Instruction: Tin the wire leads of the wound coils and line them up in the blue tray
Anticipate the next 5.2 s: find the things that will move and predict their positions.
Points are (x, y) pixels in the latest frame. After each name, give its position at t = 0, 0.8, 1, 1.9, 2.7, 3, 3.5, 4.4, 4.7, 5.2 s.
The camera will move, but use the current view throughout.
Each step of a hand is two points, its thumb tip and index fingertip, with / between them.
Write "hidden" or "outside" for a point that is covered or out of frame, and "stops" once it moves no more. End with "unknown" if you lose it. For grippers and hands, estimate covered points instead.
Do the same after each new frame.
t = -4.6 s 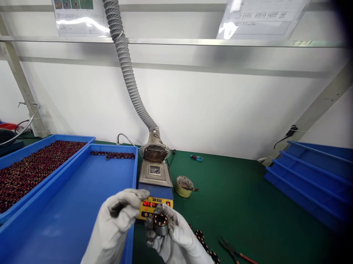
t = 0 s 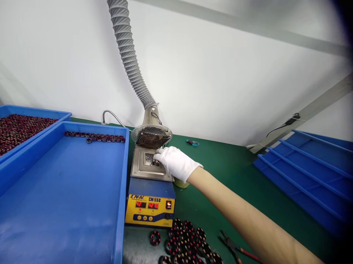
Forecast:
wound coil with red and copper wire: (156, 159) (164, 164) (160, 219) (66, 166) hidden hidden hidden hidden hidden hidden
wound coil with red and copper wire: (155, 238) (155, 238) (155, 238) (152, 245) outside outside outside outside outside outside
right hand: (167, 160)/(158, 161) (167, 162)/(163, 155) (173, 220)/(154, 191) (153, 257)/(152, 247) unknown

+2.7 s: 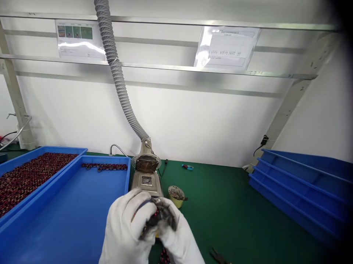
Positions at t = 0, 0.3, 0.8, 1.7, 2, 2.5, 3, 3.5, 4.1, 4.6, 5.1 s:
wound coil with red and copper wire: (154, 218) (153, 219) (156, 226) (154, 221) (153, 222) (147, 229) (148, 230) (150, 230) (155, 217) (154, 223) (148, 226)
left hand: (147, 217)/(155, 206) (146, 220)/(153, 212) (155, 232)/(158, 215) (148, 232)/(154, 219) (142, 225)/(145, 206) (133, 214)/(136, 215) (140, 219)/(142, 223) (133, 213)/(133, 214) (128, 214)/(130, 202) (133, 209)/(133, 194) (138, 217)/(139, 201)
right hand: (157, 213)/(155, 202) (159, 213)/(154, 203) (161, 231)/(156, 216) (152, 215)/(152, 210) (160, 219)/(150, 210) (150, 213)/(147, 215) (148, 209)/(145, 216) (156, 226)/(146, 214) (147, 226)/(155, 211) (153, 229)/(157, 224) (148, 234)/(150, 229)

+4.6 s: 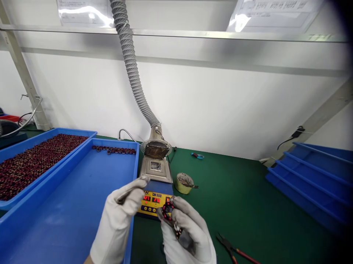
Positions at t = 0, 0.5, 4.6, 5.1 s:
wound coil with red and copper wire: (168, 211) (156, 211) (156, 161) (159, 152)
left hand: (146, 196)/(145, 180) (151, 204)/(152, 188) unknown
right hand: (166, 216)/(173, 214) (161, 220)/(165, 218) (169, 169)/(161, 169) (159, 155)/(160, 153)

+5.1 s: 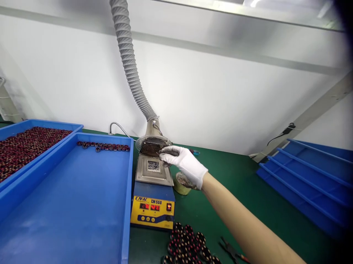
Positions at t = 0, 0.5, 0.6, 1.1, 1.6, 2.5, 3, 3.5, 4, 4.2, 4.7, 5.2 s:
wound coil with red and copper wire: (163, 155) hidden hidden (55, 257) (70, 168) stops
wound coil with red and copper wire: hidden hidden hidden hidden outside outside outside (177, 253) (175, 242) (169, 235) (179, 251) (171, 262)
right hand: (159, 156)/(160, 153) (151, 248)/(143, 226) outside/(135, 242) (140, 239)/(139, 223) outside (205, 249)/(184, 226) (246, 249)/(221, 251) (178, 257)/(172, 222) (171, 215)/(167, 214) (170, 213)/(163, 220) (196, 250)/(173, 222) outside/(158, 233)

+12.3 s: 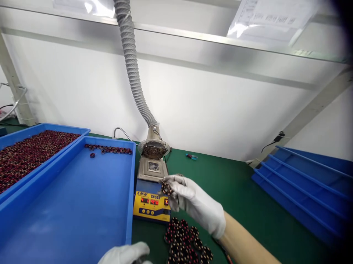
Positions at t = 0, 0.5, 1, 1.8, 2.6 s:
wound coil with red and copper wire: (167, 188) (127, 244) (98, 191) (81, 160) (81, 160)
wound coil with red and copper wire: hidden hidden hidden (167, 215) (178, 221)
right hand: (168, 183)/(163, 182) (134, 230)/(129, 219) (171, 220)/(168, 215) (170, 219)/(163, 203) (180, 233)/(183, 212)

